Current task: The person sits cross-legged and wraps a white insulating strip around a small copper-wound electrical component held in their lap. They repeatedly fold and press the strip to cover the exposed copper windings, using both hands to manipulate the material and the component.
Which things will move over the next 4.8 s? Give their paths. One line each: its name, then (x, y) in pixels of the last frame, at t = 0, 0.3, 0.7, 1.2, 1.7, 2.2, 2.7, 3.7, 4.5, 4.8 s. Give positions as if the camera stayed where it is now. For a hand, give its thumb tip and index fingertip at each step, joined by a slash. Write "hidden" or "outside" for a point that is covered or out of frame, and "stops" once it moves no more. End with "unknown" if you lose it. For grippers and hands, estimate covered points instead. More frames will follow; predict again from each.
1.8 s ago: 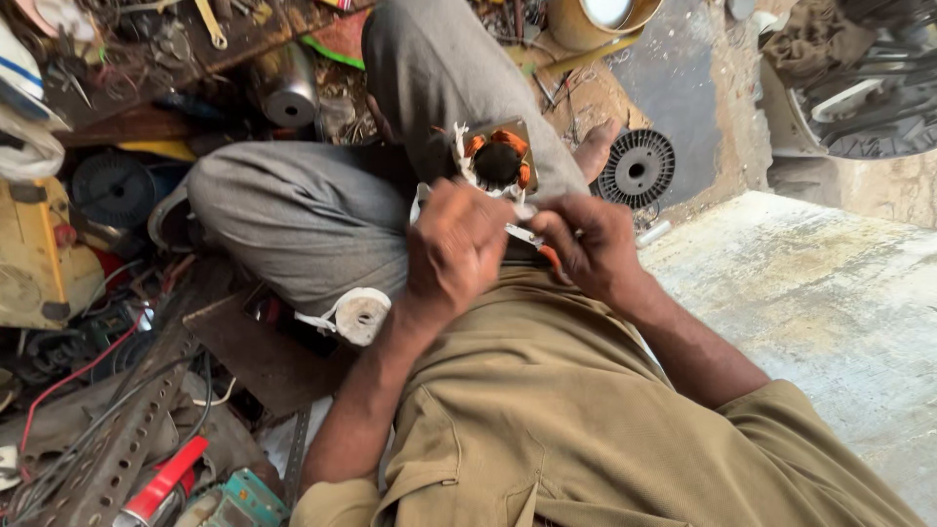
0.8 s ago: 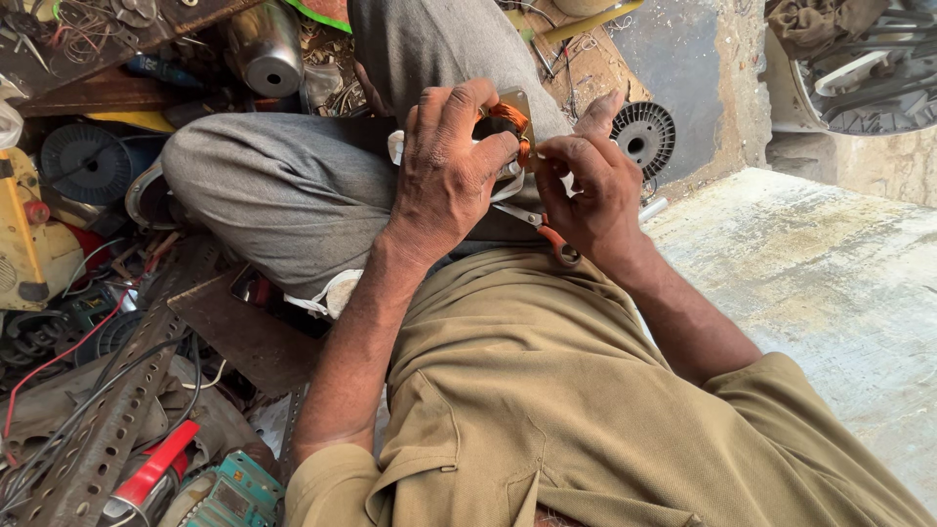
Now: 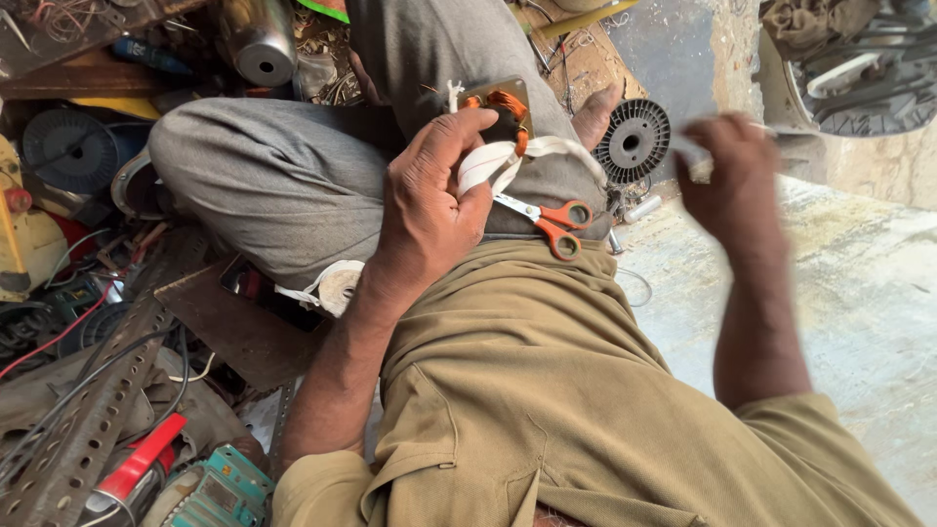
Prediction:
copper-wound motor stator: (495, 120) (484, 111) (485, 117) (491, 118) (496, 122) (490, 111) (489, 108) (489, 105) (489, 98) (492, 98)
white insulating strip: (515, 152) (484, 159) (492, 118) (493, 134) (504, 140) (497, 109) (483, 107) (626, 159) (532, 135) (538, 132)
left hand: (479, 169)/(487, 112) (494, 170)/(489, 106) (481, 186)/(464, 141) (533, 182)/(505, 179) (524, 185)/(509, 180) (496, 133)/(480, 119) (519, 171)/(521, 150) (530, 143)/(517, 129) stops
right hand: (670, 148)/(679, 135) (514, 180)/(515, 151) (509, 164)/(517, 158) (521, 175)/(536, 171) (537, 166)/(539, 160) (517, 149)/(535, 133) (524, 155)/(510, 134) (708, 194)/(716, 175) (541, 153)/(544, 131) (557, 143)/(556, 153)

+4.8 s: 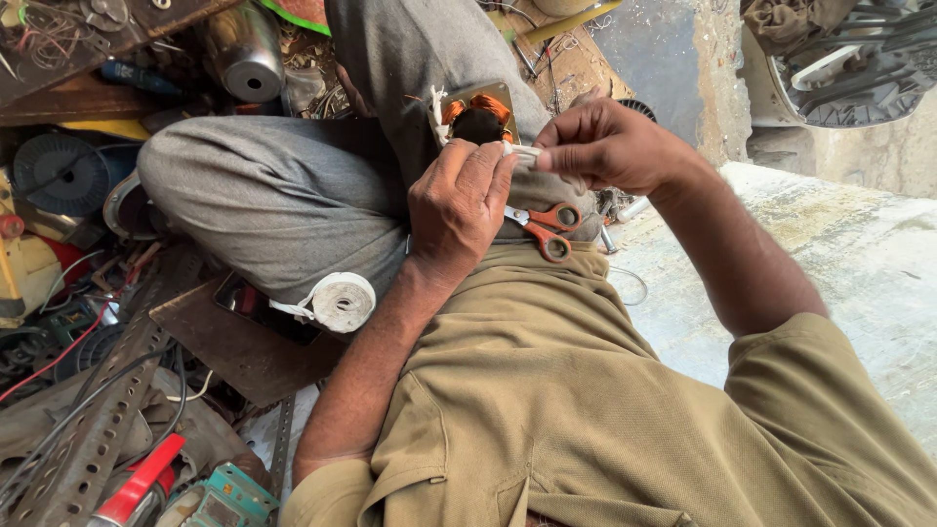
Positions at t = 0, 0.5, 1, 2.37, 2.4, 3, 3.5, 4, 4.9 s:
copper-wound motor stator: (476, 123) (488, 125) (492, 127) (473, 113) (473, 111) (502, 103) stops
white insulating strip: (523, 152) (516, 174) (513, 187) (313, 228) (313, 225) (430, 190) (493, 191) (490, 220) (483, 157)
left hand: (514, 162)/(501, 145) (480, 178)/(478, 172) (502, 199)/(509, 178) (214, 189)/(131, 160) (190, 182)/(92, 163) (536, 257)/(481, 102) (493, 228)/(485, 116) (523, 229)/(514, 170) (468, 119)/(478, 113)
right hand: (542, 162)/(541, 171) (538, 189)/(541, 203) (533, 213)/(536, 221) (488, 198)/(469, 177) (487, 197)/(469, 177) (488, 239)/(479, 194) (536, 213)/(532, 180) (511, 208)/(523, 198) (497, 196)/(490, 177)

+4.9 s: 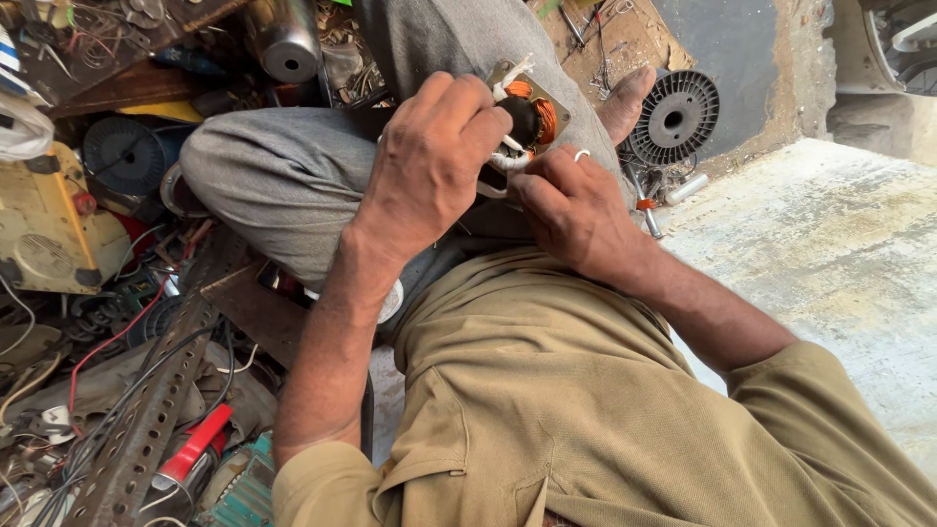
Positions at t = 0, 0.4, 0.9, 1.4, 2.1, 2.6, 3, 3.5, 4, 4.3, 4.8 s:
copper-wound motor stator: (520, 120) (514, 115) (514, 112) (514, 100) (506, 101) (498, 100) (496, 101) (508, 101) (511, 107) (519, 105) (525, 102)
white insulating strip: (505, 164) (498, 161) (515, 190) (494, 111) (488, 109) (478, 93) (479, 102) (498, 158) (496, 142) (515, 153) (520, 133)
left hand: (489, 128)/(499, 121) (493, 117)/(491, 125) (523, 137)/(505, 149) (515, 178)/(535, 169) (530, 232)/(507, 210) (510, 163)/(507, 158) (510, 183)/(511, 173) (500, 267)/(488, 246) (521, 177)/(515, 162) (523, 182)/(513, 174) (534, 142)/(527, 140)
right hand: (521, 201)/(513, 183) (528, 204)/(498, 185) (532, 184)/(533, 181) (533, 133)/(547, 111) (519, 138)/(528, 96) (509, 133)/(514, 80) (510, 131)/(511, 82) (509, 156)/(515, 97) (554, 172)/(547, 123) (537, 172)/(538, 132) (544, 155)/(553, 148)

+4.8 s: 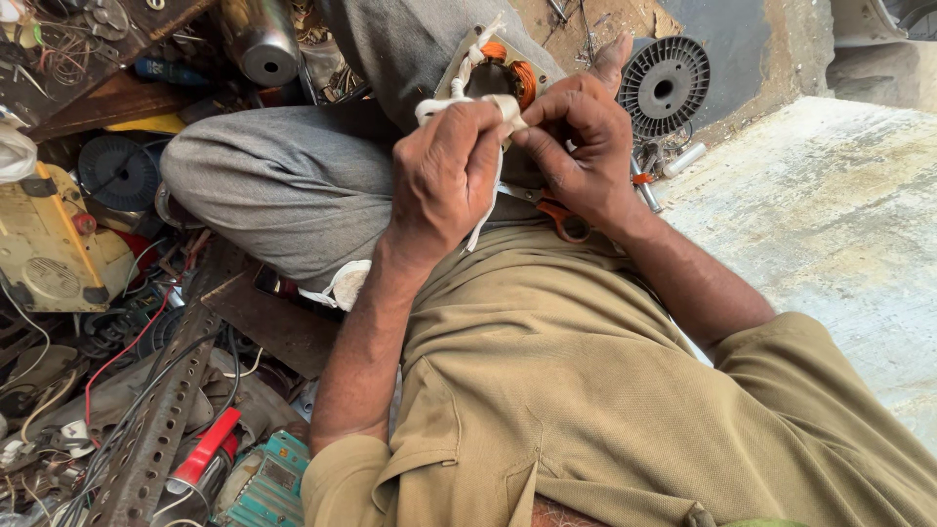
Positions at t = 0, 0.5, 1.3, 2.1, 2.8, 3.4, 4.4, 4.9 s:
copper-wound motor stator: (490, 81) (488, 89) (482, 98) (486, 96) (492, 107) (483, 110) stops
white insulating strip: (490, 114) (471, 113) (495, 318) (496, 203) (489, 225) (481, 194) (435, 209) (445, 187)
left hand: (503, 122)/(495, 120) (518, 164)/(472, 163) outside/(444, 521) (496, 145)/(498, 106) (480, 156)/(477, 142) (516, 267)/(519, 234) (547, 288)/(517, 203) (532, 239)/(526, 224)
right hand: (520, 134)/(528, 126) (522, 132)/(509, 112) (507, 171)/(487, 145) (522, 215)/(506, 188) (519, 217)/(519, 209) (567, 308)/(575, 297) (577, 220)/(533, 181) (546, 239)/(480, 168)

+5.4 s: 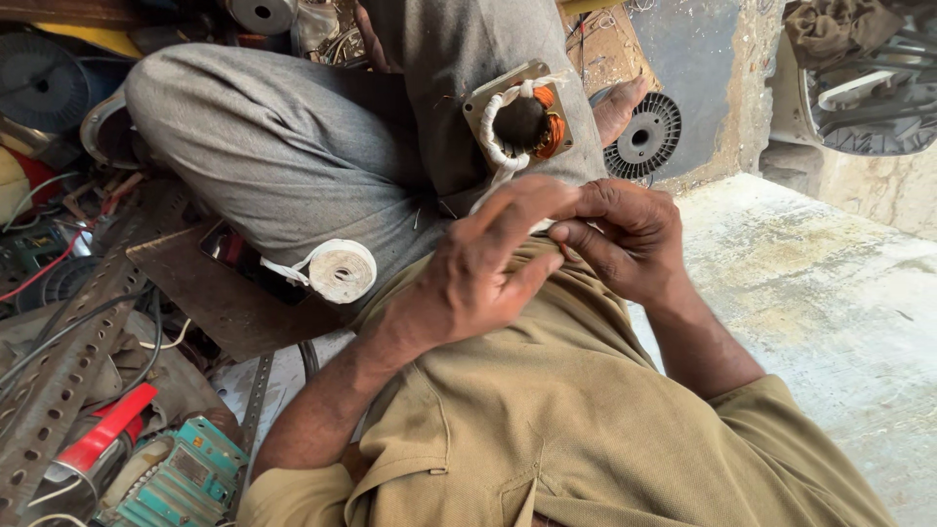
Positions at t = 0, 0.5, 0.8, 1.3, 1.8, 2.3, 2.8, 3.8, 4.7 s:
white insulating strip: (527, 217) (530, 184) (499, 151) (551, 156) (594, 160) (537, 149) (565, 141) (537, 177) (533, 151)
left hand: (554, 256)/(561, 192) (503, 185)/(514, 171) (493, 128)/(503, 118) (526, 129)/(522, 131) (549, 133)/(548, 128) (523, 225)/(463, 181) (520, 212)/(489, 192) (527, 194)/(543, 153) (526, 166)/(524, 103)
right hand: (558, 229)/(559, 213) (560, 164)/(573, 143) (592, 103)/(594, 95) (597, 135)/(605, 127) (568, 139)/(572, 133) (691, 159)/(718, 136) (651, 136)/(651, 113) (522, 185)/(539, 181) (543, 176)/(590, 126)

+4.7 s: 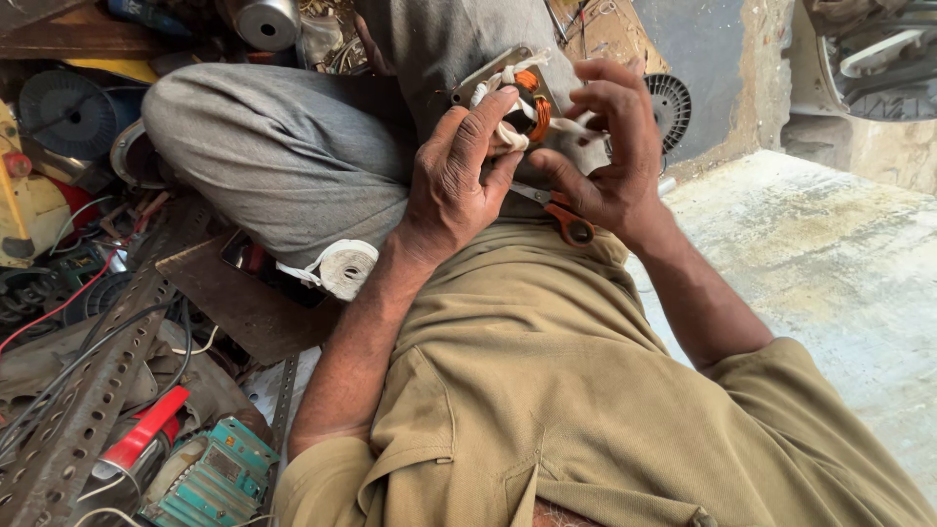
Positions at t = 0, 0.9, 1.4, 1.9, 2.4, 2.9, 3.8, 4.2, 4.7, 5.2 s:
copper-wound motor stator: (505, 102) (520, 95) (508, 94) (513, 81) (514, 88) (514, 88) (514, 88) (505, 87) (512, 92) (521, 92)
white insulating strip: (520, 135) (573, 170) (548, 158) (553, 195) (554, 224) (530, 182) (530, 153) (513, 153) (567, 141) (589, 110)
left hand: (519, 152)/(507, 89) (538, 144)/(510, 59) (521, 136)/(521, 99) (557, 176)/(563, 151) (525, 264)/(527, 209) (505, 179)/(496, 165) (500, 140)/(504, 136) (477, 109)/(491, 95) (510, 117)/(521, 112) (511, 125)/(529, 83)
right hand: (538, 162)/(580, 108) (638, 151)/(640, 189) (560, 187)/(558, 159) (568, 223)/(562, 208) (664, 183)/(642, 181) (558, 166)/(544, 154) (550, 153)/(556, 155) (550, 135)/(559, 112) (545, 139)/(559, 111) (599, 150)/(588, 123)

